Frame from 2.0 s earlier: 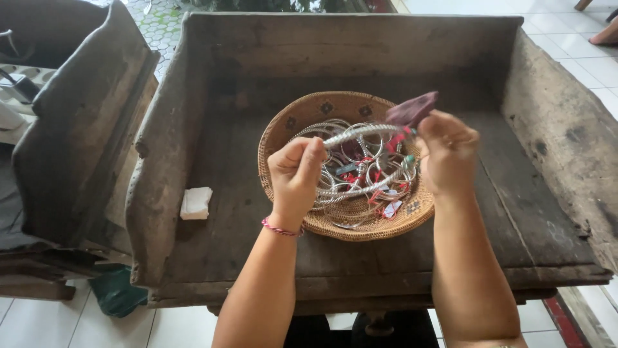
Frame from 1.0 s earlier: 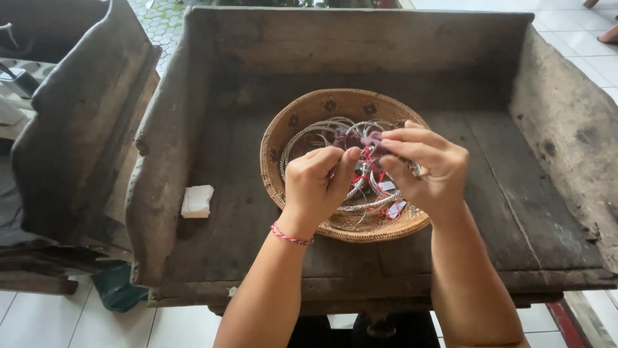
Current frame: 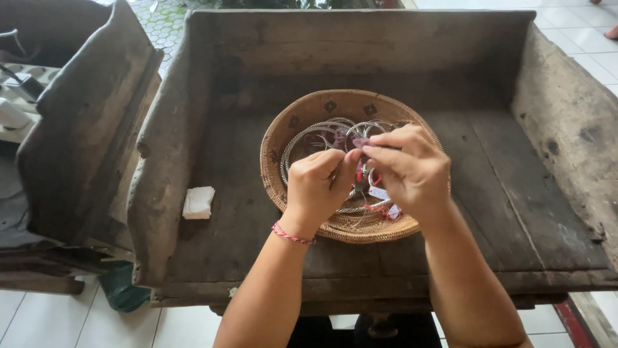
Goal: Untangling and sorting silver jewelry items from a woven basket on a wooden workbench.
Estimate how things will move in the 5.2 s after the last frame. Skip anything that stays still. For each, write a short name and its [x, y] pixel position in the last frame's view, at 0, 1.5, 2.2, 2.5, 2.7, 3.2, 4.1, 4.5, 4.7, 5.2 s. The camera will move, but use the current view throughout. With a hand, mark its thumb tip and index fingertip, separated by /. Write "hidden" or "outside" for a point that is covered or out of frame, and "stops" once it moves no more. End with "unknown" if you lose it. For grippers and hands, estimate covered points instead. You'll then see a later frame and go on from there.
small purple polishing cloth: [363, 145] [367, 148] [368, 146] [364, 145] [365, 148] [384, 146] [375, 143] [375, 142] [367, 154] [372, 150]
right hand: [367, 157]/[364, 155] [372, 155]/[371, 148] [370, 151]/[369, 141] [370, 146]/[368, 137] [360, 158]/[365, 143] [391, 142]/[388, 139] [382, 148]/[380, 151] [383, 149]/[379, 155] [367, 157]/[364, 155] [375, 158]/[374, 147]

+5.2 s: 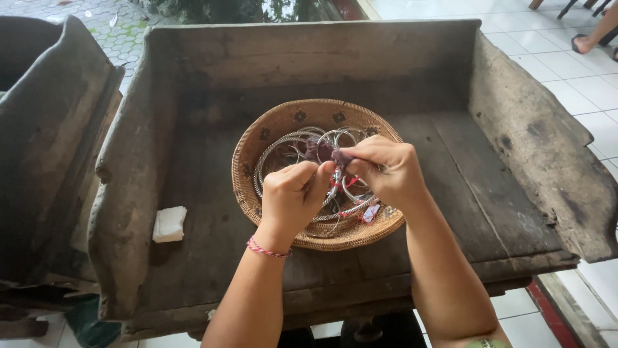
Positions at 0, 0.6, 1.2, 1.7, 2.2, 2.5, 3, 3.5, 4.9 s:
right hand: [345, 165]/[343, 155] [346, 157]/[341, 152] [337, 167]/[335, 159] [349, 163]/[342, 155] [353, 155]/[345, 155] [346, 162]/[342, 157] [347, 158]/[343, 153] [345, 169]/[344, 162] [335, 167]/[334, 158]

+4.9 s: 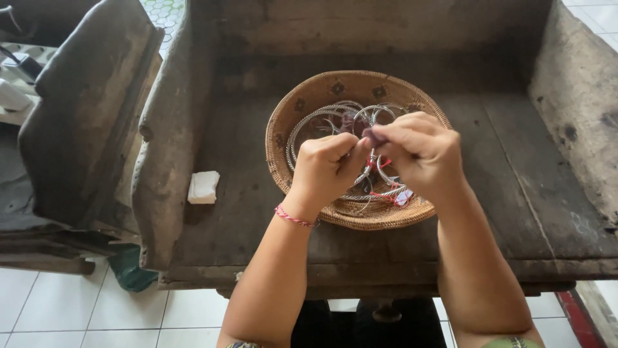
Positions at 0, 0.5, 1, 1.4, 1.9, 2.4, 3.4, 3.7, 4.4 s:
small purple polishing cloth: [373, 136] [384, 133] [383, 133] [387, 138] [391, 134] [381, 127] [385, 130] [378, 132] [379, 130]
right hand: [376, 143]/[376, 133] [393, 138]/[390, 142] [396, 133]/[392, 145] [398, 132]/[396, 151] [397, 129]/[397, 142] [387, 140]/[386, 130] [393, 133]/[393, 138] [380, 142]/[383, 135] [383, 139]/[382, 132]

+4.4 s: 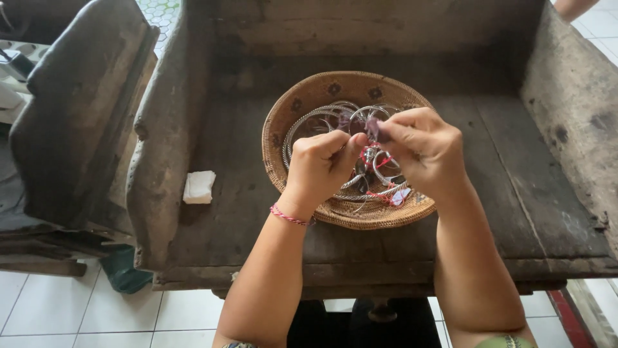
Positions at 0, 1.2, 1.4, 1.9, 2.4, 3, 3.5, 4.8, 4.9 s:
small purple polishing cloth: [376, 130] [374, 143] [376, 139] [379, 137] [378, 139] [379, 132] [376, 139] [377, 134] [370, 140]
right hand: [380, 139]/[379, 132] [374, 153]/[372, 146] [381, 143]/[378, 135] [384, 142]/[381, 133] [383, 138]/[380, 130] [384, 138]/[380, 134] [378, 144]/[381, 130] [381, 138]/[377, 135] [372, 145]/[371, 140]

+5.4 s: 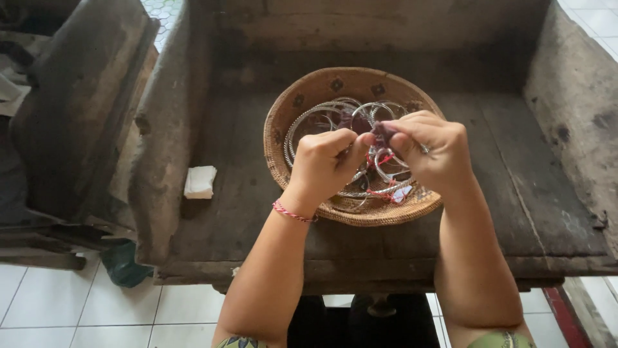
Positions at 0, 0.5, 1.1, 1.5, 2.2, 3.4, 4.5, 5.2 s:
braided silver necklace with green bead: [369, 159] [372, 157] [371, 155] [371, 154] [369, 156] [361, 123] [372, 151] [371, 150]
small purple polishing cloth: [382, 134] [381, 133] [387, 126] [387, 126] [374, 132] [395, 121] [372, 132] [388, 124]
left hand: [367, 139]/[358, 156] [366, 139]/[357, 156] [368, 139]/[359, 155] [367, 138]/[358, 156] [364, 136]/[358, 152] [368, 126]/[347, 89] [360, 139]/[364, 156] [359, 139]/[359, 161]
right hand: [391, 134]/[385, 132] [390, 135]/[386, 131] [399, 131]/[396, 145] [396, 134]/[391, 140] [374, 137]/[370, 128] [395, 122]/[388, 113] [379, 132]/[365, 130] [398, 131]/[397, 127]

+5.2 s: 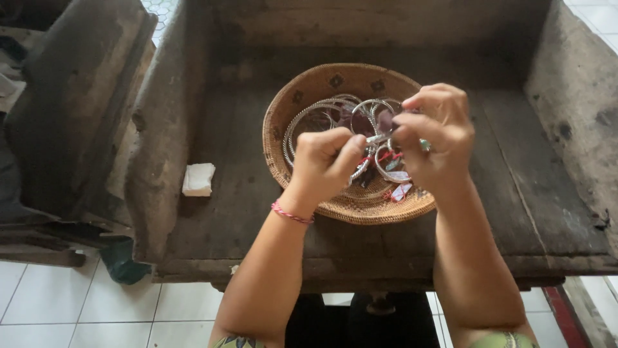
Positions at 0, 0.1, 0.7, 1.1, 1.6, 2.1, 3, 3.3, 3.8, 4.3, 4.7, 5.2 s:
small purple polishing cloth: [386, 122] [367, 136] [385, 123] [390, 116] [383, 126] [372, 135] [383, 127] [368, 140] [386, 122] [370, 132] [368, 136] [384, 125]
left hand: [357, 136]/[358, 159] [365, 141]/[362, 163] [356, 132]/[351, 157] [351, 130]/[345, 157] [354, 130]/[347, 157] [357, 134]/[348, 160] [354, 133]/[346, 161] [363, 138]/[354, 162] [354, 134]/[347, 160] [358, 134]/[349, 161] [358, 134]/[351, 159] [356, 132]/[346, 158]
right hand: [396, 128]/[395, 124] [372, 144]/[372, 137] [387, 128]/[386, 125] [396, 124]/[397, 122] [384, 132]/[383, 129] [373, 144]/[375, 133] [384, 135]/[388, 128] [368, 153]/[371, 141] [391, 131]/[397, 126] [373, 144]/[376, 137] [370, 145]/[375, 137] [384, 134]/[386, 126]

